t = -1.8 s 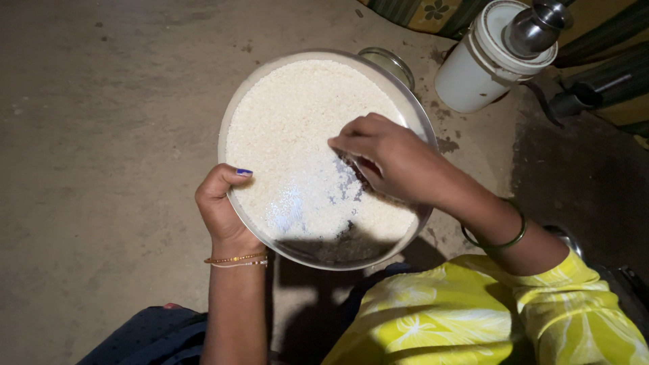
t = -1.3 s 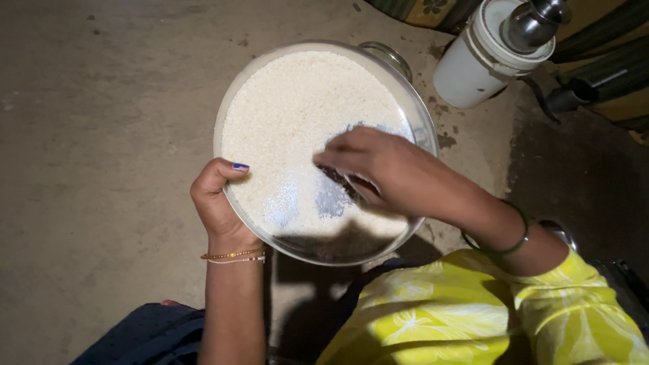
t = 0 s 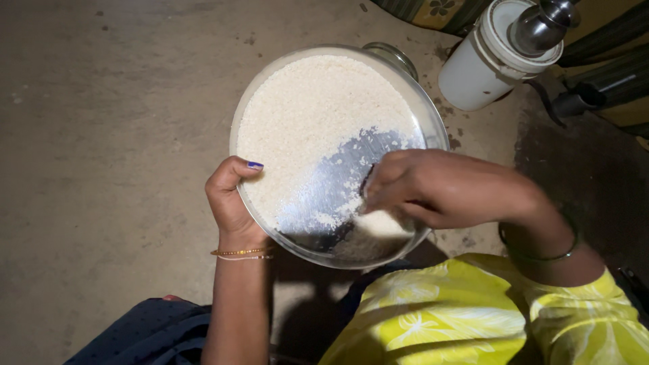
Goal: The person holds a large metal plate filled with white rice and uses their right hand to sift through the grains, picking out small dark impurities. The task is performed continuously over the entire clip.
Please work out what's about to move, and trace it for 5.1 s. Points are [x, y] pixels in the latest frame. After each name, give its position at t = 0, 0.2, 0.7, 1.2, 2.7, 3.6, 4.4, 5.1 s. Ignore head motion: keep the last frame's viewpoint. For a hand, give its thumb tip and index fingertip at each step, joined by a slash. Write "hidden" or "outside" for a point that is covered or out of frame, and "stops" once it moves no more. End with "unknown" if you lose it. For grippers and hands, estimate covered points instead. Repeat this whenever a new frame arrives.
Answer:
large metal plate of white rice: [340, 156] [338, 157] [337, 157] [334, 156] [313, 151] [310, 144] [316, 152] [330, 160]
left hand: [249, 167]/[272, 144] [249, 169]/[271, 145] [247, 168]/[272, 142] [245, 167]/[269, 138] [227, 165]/[246, 135] [222, 162]/[240, 132] [222, 166]/[245, 132] [236, 168]/[261, 135]
right hand: [392, 203]/[365, 209] [352, 223]/[305, 218] [327, 223]/[283, 213] [324, 229]/[286, 221] [400, 50]/[406, 51] [430, 33]/[437, 33] [378, 111]/[356, 103] [357, 161]/[323, 154]

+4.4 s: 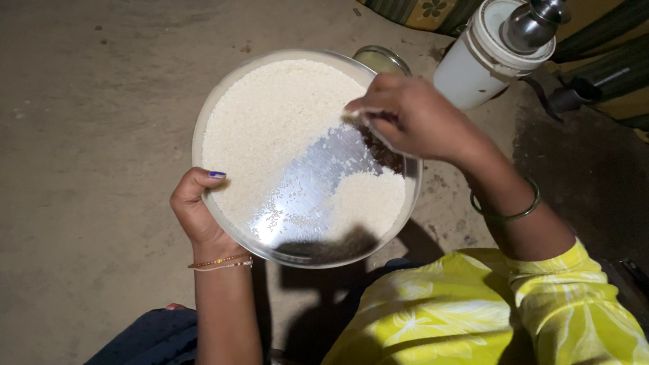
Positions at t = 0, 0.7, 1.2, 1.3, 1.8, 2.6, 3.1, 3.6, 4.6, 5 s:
large metal plate of white rice: [307, 158] [321, 166] [322, 166] [323, 166] [323, 167] [324, 168] [328, 168] [333, 174] [333, 175] [331, 169]
left hand: [212, 176]/[235, 141] [226, 178]/[252, 144] [229, 180]/[256, 145] [229, 177]/[255, 146] [230, 180]/[257, 148] [233, 179]/[261, 149] [240, 176]/[257, 157] [246, 181]/[265, 165] [248, 179]/[256, 166] [243, 176]/[268, 153]
right hand: [366, 115]/[345, 108] [347, 166]/[314, 160] [338, 197]/[309, 206] [338, 180]/[304, 182] [323, 184]/[286, 163] [328, 225]/[276, 231] [298, 233]/[275, 230] [269, 222]/[252, 213] [276, 230]/[267, 229] [301, 154]/[306, 159]

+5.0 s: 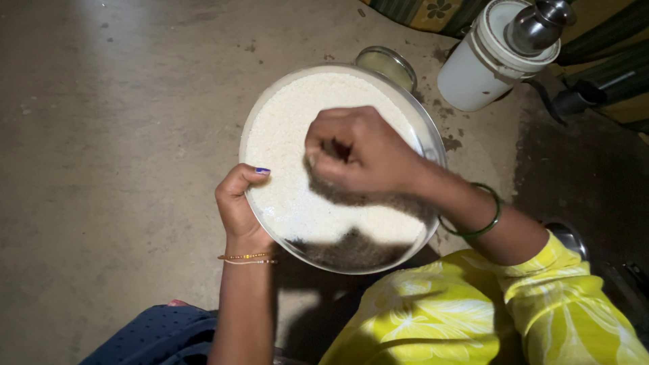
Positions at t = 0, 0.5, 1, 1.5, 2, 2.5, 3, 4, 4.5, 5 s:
large metal plate of white rice: [343, 168] [328, 160] [330, 160] [326, 160] [331, 163] stops
left hand: [257, 173]/[282, 151] [241, 169]/[263, 142] [241, 171]/[264, 142] [241, 172]/[262, 141] [245, 173]/[267, 147] [246, 174]/[269, 149] [241, 169]/[263, 143] stops
right hand: [316, 153]/[320, 157] [468, 52]/[486, 45] [402, 96]/[393, 90] [335, 228]/[316, 221] [313, 245]/[278, 225] [320, 258]/[296, 247] [403, 191]/[378, 206] [352, 201]/[332, 198] [346, 199]/[327, 198] [341, 193]/[327, 188]

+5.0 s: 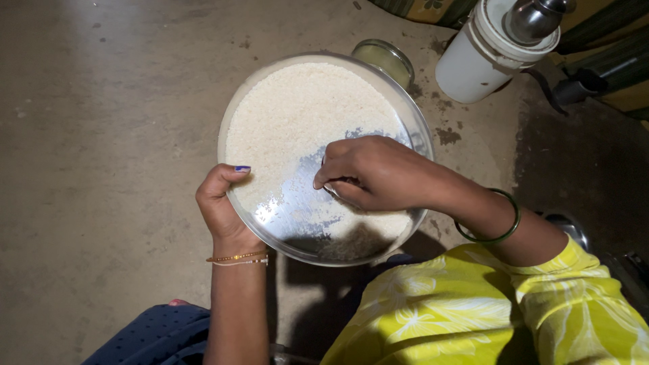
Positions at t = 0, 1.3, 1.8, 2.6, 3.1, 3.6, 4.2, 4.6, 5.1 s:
left hand: [238, 172]/[260, 142] [241, 174]/[264, 148] [234, 173]/[255, 144] [226, 169]/[246, 140] [241, 174]/[264, 147] [250, 175]/[273, 151] [245, 174]/[271, 147] [242, 174]/[265, 145] [240, 172]/[263, 141]
right hand: [337, 190]/[322, 185] [316, 193]/[315, 187] [358, 112]/[363, 109] [387, 94]/[374, 91] [320, 175]/[288, 147] [318, 186]/[283, 169] [340, 202]/[304, 203] [340, 190]/[311, 188] [321, 211]/[312, 203]

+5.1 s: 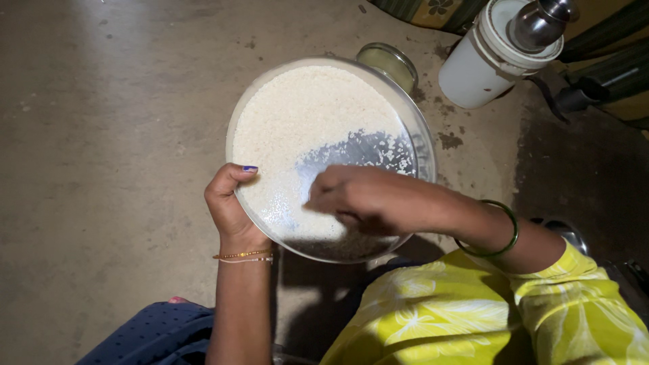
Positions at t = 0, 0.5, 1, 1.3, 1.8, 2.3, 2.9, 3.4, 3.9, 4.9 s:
left hand: [245, 171]/[268, 141] [251, 171]/[271, 148] [243, 169]/[268, 143] [247, 169]/[271, 142] [251, 168]/[273, 146] [252, 170]/[278, 147] [255, 172]/[275, 154] [239, 171]/[260, 143] [239, 168]/[259, 143] [249, 171]/[273, 145]
right hand: [325, 211]/[316, 203] [306, 227]/[264, 209] [366, 247]/[346, 242] [369, 180]/[337, 179] [336, 169]/[316, 168] [339, 177]/[321, 176] [319, 187]/[319, 181] [341, 128]/[350, 134] [437, 69]/[440, 63] [339, 185]/[309, 179]

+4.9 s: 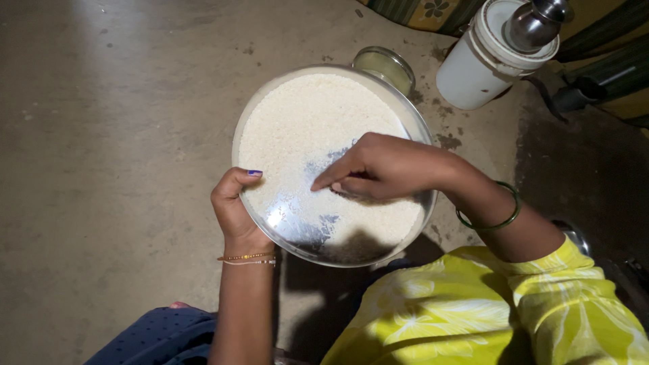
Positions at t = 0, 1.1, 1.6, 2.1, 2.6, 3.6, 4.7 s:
right hand: [338, 189]/[308, 183] [310, 199]/[273, 177] [309, 200]/[276, 186] [331, 203]/[307, 208] [341, 206]/[306, 204] [354, 259]/[332, 254] [407, 190]/[378, 204]

